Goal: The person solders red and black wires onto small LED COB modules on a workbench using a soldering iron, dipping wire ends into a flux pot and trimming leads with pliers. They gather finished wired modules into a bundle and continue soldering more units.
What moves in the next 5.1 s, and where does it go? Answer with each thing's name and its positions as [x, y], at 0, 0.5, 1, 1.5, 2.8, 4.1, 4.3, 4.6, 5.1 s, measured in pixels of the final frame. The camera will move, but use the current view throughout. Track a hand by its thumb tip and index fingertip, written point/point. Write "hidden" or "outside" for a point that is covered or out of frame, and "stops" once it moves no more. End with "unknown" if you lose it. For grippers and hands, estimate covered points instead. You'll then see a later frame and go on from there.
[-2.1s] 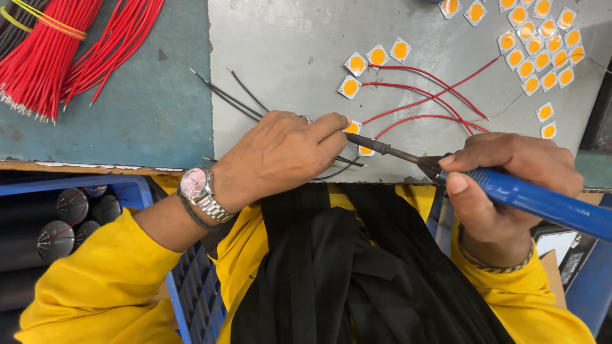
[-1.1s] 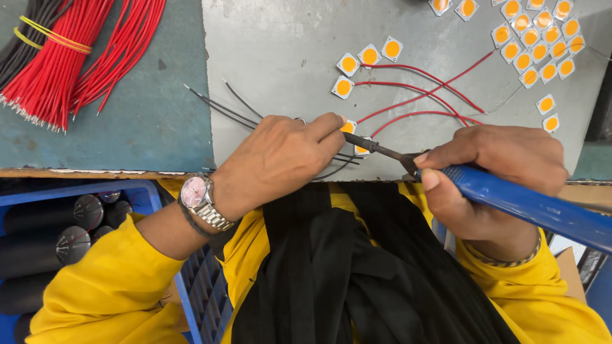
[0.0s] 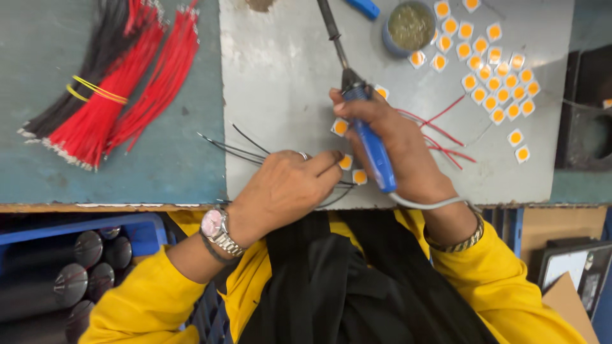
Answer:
blue-handled soldering iron: [356, 96] [396, 97] [378, 119] [423, 126] [425, 167] [437, 162] [452, 162] [487, 142] [399, 81]
wired square LED module: [340, 127] [340, 127] [340, 127] [340, 127] [340, 127] [340, 127] [340, 127] [339, 131] [299, 41]
left hand: [325, 180]/[325, 174] [321, 166]/[324, 156] [315, 143]/[315, 136] [316, 146]/[323, 131] [321, 145]/[317, 136] [321, 144]/[322, 134] [321, 144]/[324, 133] [322, 144]/[323, 134] [292, 80]/[285, 67]
right hand: [352, 137]/[345, 113] [371, 136]/[386, 111] [361, 143]/[365, 128] [410, 159]/[426, 127] [405, 154]/[421, 153] [420, 149]/[433, 144] [445, 147]/[456, 146] [515, 135]/[513, 133] [390, 110]/[391, 92]

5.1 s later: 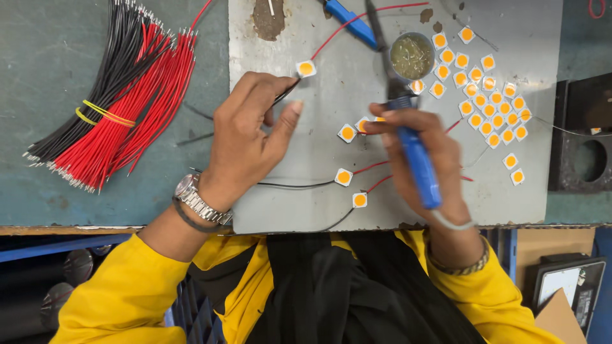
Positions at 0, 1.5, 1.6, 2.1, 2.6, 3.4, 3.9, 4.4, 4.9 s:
blue-handled soldering iron: [401, 107] [491, 181] [499, 203] [437, 199] [423, 206] [437, 198] [432, 196] [444, 200] [437, 201]
wired square LED module: [347, 133] [346, 161] stops
left hand: [297, 104]/[290, 91] [328, 174]/[324, 164] [328, 173]/[324, 164] [330, 175]/[326, 163] stops
right hand: [392, 134]/[393, 118] [510, 203]/[514, 167] [515, 203]/[515, 179] [430, 190]/[440, 184] [412, 197]/[420, 193] [427, 187]/[438, 180] [423, 186]/[436, 182] [436, 188]/[445, 182] [429, 192]/[439, 188]

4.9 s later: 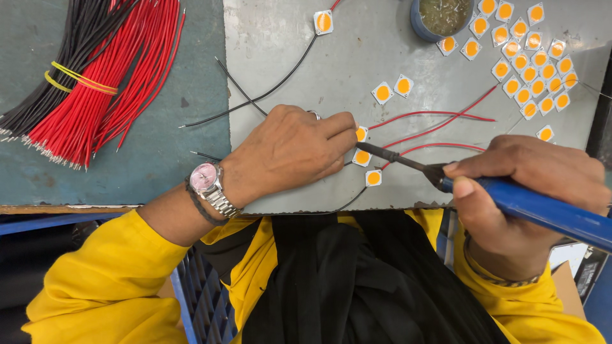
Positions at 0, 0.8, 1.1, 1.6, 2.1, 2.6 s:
blue-handled soldering iron: [464, 183] [471, 181] [476, 179] [544, 171] [540, 164] [534, 158]
wired square LED module: [323, 23] [323, 23] [323, 23] [323, 23] [335, 79] [347, 104]
left hand: [343, 151]/[338, 139] [340, 148]/[335, 139] [340, 151]/[335, 140] [342, 160]/[306, 56] [331, 191]/[307, 134] [314, 193]/[304, 182]
right hand: [456, 172]/[467, 167] [466, 168]/[475, 160] [488, 166]/[496, 159] [575, 184]/[560, 171] [565, 177]/[555, 165] [554, 173]/[540, 163]

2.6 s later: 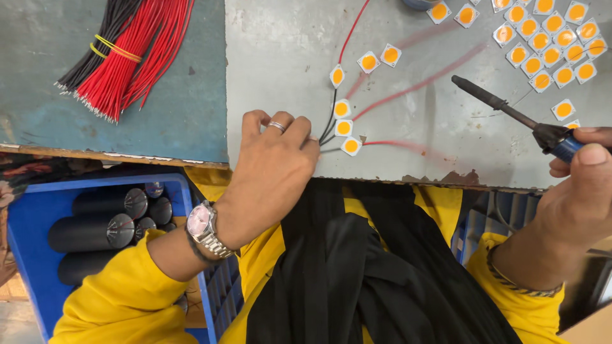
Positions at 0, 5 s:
loose bunch of red wires: [161, 48] [412, 135]
left hand: [308, 164]/[301, 154] [413, 141]/[408, 151]
right hand: [588, 161]/[575, 152] [573, 43]/[571, 47]

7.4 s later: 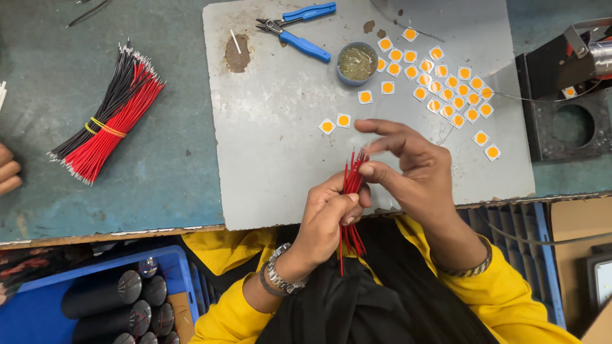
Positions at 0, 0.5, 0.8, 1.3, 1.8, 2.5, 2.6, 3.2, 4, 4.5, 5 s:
loose bunch of red wires: [351, 196] [352, 197] [349, 199] [349, 196] [347, 197] [346, 196] [347, 196] [406, 152] [333, 214] [257, 175] [340, 195]
left hand: [352, 196]/[369, 195] [354, 180]/[370, 198] [351, 183]/[370, 193] [347, 177]/[366, 179] [346, 180]/[367, 175] [347, 179]/[365, 174] [349, 179]/[366, 174] [327, 188]/[336, 187] [323, 179]/[351, 180] [273, 172]/[294, 174] [340, 200]/[343, 216]
right hand: [363, 169]/[370, 144] [361, 177]/[370, 124] [357, 178]/[357, 139] [361, 179]/[354, 143] [363, 168]/[346, 161] [366, 167]/[347, 159] [364, 167]/[344, 158] [387, 198]/[376, 185] [343, 260]/[331, 259] [346, 225]/[333, 197] [348, 191]/[346, 153]

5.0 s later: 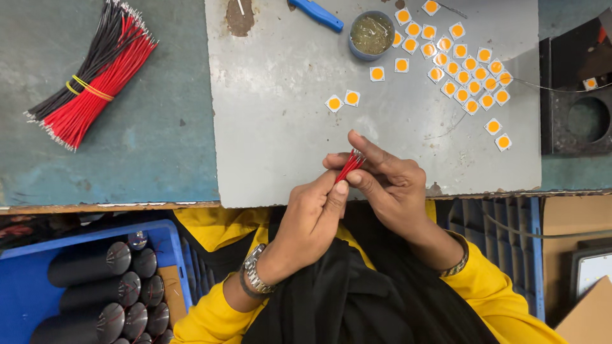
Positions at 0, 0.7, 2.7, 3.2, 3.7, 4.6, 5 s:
blue-handled cutting pliers: [314, 10] [314, 10] [314, 10] [314, 10] [342, 102] [375, 210] [374, 209]
loose bunch of red wires: [342, 178] [360, 137] [192, 159] [274, 169] [289, 182] [316, 189] [317, 194]
left hand: [343, 182]/[344, 199] [351, 148]/[358, 154] [190, 162]/[197, 157] [272, 171]/[282, 172] [298, 178]/[301, 176] [335, 189]/[340, 183] [340, 194]/[343, 184]
right hand: [351, 174]/[352, 134] [378, 130]/[381, 99] unknown

